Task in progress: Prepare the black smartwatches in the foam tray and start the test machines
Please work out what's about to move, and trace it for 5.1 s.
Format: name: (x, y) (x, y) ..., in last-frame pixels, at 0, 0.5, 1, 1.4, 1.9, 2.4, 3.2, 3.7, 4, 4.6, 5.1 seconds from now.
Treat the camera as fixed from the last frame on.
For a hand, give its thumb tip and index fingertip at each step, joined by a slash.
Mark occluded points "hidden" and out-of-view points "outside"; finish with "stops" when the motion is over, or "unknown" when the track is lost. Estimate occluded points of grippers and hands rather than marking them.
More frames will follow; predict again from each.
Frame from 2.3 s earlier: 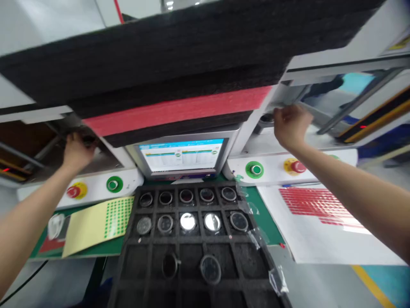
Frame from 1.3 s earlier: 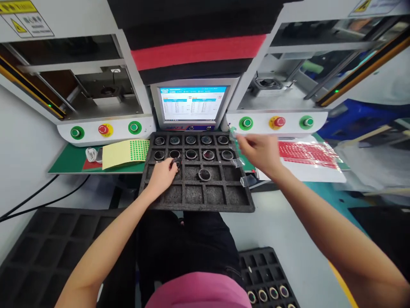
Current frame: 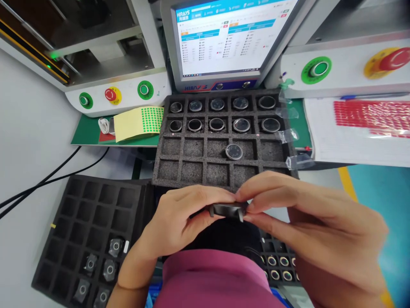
black smartwatch: (228, 210) (223, 211) (220, 209) (221, 202) (199, 152) stops
black smartwatch: (234, 151) (234, 151) (234, 151) (234, 151) (231, 150) (235, 186) (229, 202) (237, 209) (238, 209) (230, 196) (214, 177)
left hand: (223, 214)/(239, 203) (223, 218)/(235, 206) (220, 215)/(233, 204) (219, 210)/(233, 199) (200, 153)/(198, 146) (242, 182)/(235, 189) (242, 207)/(246, 198) (228, 209)/(252, 198) (234, 211)/(249, 201) (232, 202)/(238, 196) (221, 180)/(216, 175)
right hand: (243, 212)/(247, 221) (247, 215)/(244, 225) (240, 210)/(240, 213) (244, 203)/(238, 209) (232, 150)/(245, 131) (246, 204)/(240, 215) (241, 205)/(277, 190) (258, 215)/(311, 191) (257, 214)/(282, 193) (258, 197)/(259, 192) (304, 155)/(328, 144)

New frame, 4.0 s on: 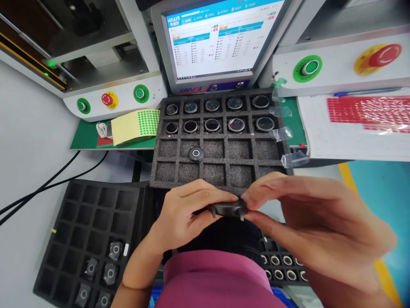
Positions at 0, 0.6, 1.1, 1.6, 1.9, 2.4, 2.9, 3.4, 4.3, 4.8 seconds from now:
black smartwatch: (196, 154) (196, 154) (196, 154) (196, 154) (196, 154) (196, 154) (196, 154) (196, 154) (196, 147) (230, 170)
black smartwatch: (229, 209) (222, 196) (209, 178) (230, 178) (228, 178) (226, 178) (221, 182) hidden hidden (169, 149)
clear protective film: (295, 159) (295, 159) (296, 157) (240, 182) (228, 184) (224, 182) (221, 183) hidden hidden hidden
clear protective film: (281, 134) (281, 134) (281, 134) (281, 134) (281, 134) (281, 134) (281, 134) (281, 134) (289, 128) (245, 173)
left hand: (227, 211)/(240, 201) (226, 202)/(231, 196) (216, 181)/(211, 176) (216, 171)/(239, 176) (216, 179)/(237, 178) (242, 192)/(233, 179) (217, 178)/(229, 180) (170, 148)/(174, 146) (205, 149)/(198, 149) (219, 156)/(234, 168)
right hand: (248, 213)/(266, 193) (249, 197)/(247, 192) (298, 153)/(322, 142) (246, 181)/(285, 146) (234, 181)/(262, 150) (230, 179)/(264, 150) (253, 164)/(299, 140) (286, 181)/(351, 170) (290, 127)/(318, 112) (252, 171)/(287, 139)

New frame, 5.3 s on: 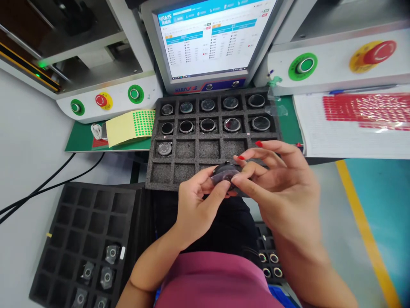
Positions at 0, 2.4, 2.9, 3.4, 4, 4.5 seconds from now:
black smartwatch: (225, 175) (185, 156) stops
black smartwatch: (112, 253) (103, 269) (86, 293) (62, 242) (221, 126) (211, 127)
black smartwatch: (86, 271) hidden (90, 286) (78, 232) (230, 125) (231, 124)
left hand: (234, 180)/(233, 173) (106, 272)/(106, 269) (98, 292)/(96, 289) (86, 235)/(88, 231) (232, 132)/(229, 130) (211, 123)/(213, 120)

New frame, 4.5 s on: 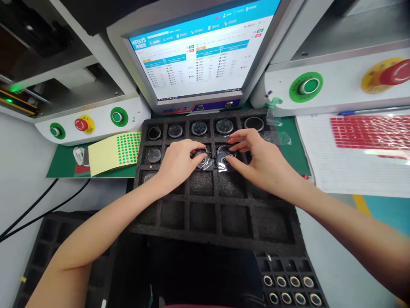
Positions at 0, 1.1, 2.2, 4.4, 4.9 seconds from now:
clear protective film: (224, 164) (278, 177) hidden (281, 181) (281, 181)
left hand: (203, 155)/(205, 150) (207, 157)/(205, 159) (214, 177)/(209, 171) unknown
right hand: (227, 157)/(230, 140) (278, 169)/(300, 144) (244, 202)/(284, 180) unknown

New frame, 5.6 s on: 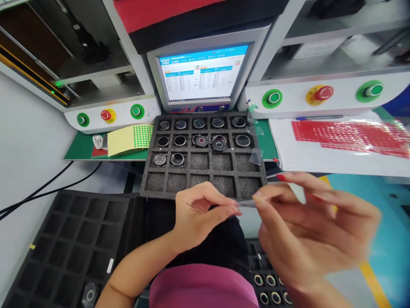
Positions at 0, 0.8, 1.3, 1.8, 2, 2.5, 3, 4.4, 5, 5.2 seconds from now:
black smartwatch: (219, 144) (219, 144) (220, 144) (222, 160) (210, 176) (201, 191) (205, 201) (203, 203) (199, 204) (202, 206)
clear protective film: (246, 204) (259, 173) (262, 175) stops
left hand: (244, 206)/(232, 211) (210, 182)/(210, 184) (219, 148)/(221, 138) (227, 161)/(223, 159) (222, 177)/(220, 168) (195, 180)/(214, 176) (201, 191)/(212, 199) (200, 193)/(204, 202) (197, 196)/(199, 205) (200, 198)/(203, 209)
right hand: (251, 206)/(313, 196) (262, 169)/(280, 163) (303, 166)/(305, 169) (269, 181)/(266, 187) (239, 190)/(242, 194) (213, 203)/(213, 205) (209, 208)/(211, 213) (198, 217)/(207, 215) (195, 213)/(210, 210) (197, 220)/(207, 207)

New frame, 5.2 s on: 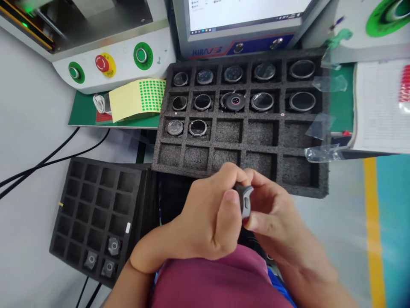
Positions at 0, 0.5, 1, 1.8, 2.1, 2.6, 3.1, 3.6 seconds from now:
black smartwatch: (243, 200) (248, 216) (297, 203) (310, 227) (304, 235) (283, 215) (305, 211) (312, 203)
left hand: (245, 190)/(243, 203) (277, 195)/(257, 223) (283, 214)/(303, 190) (285, 224)/(326, 205) (272, 229)/(343, 208) (279, 221)/(290, 197) (305, 227)/(298, 201) (296, 215)/(292, 189)
right hand: (239, 225)/(246, 199) (251, 214)/(244, 205) (310, 204)/(298, 189) unknown

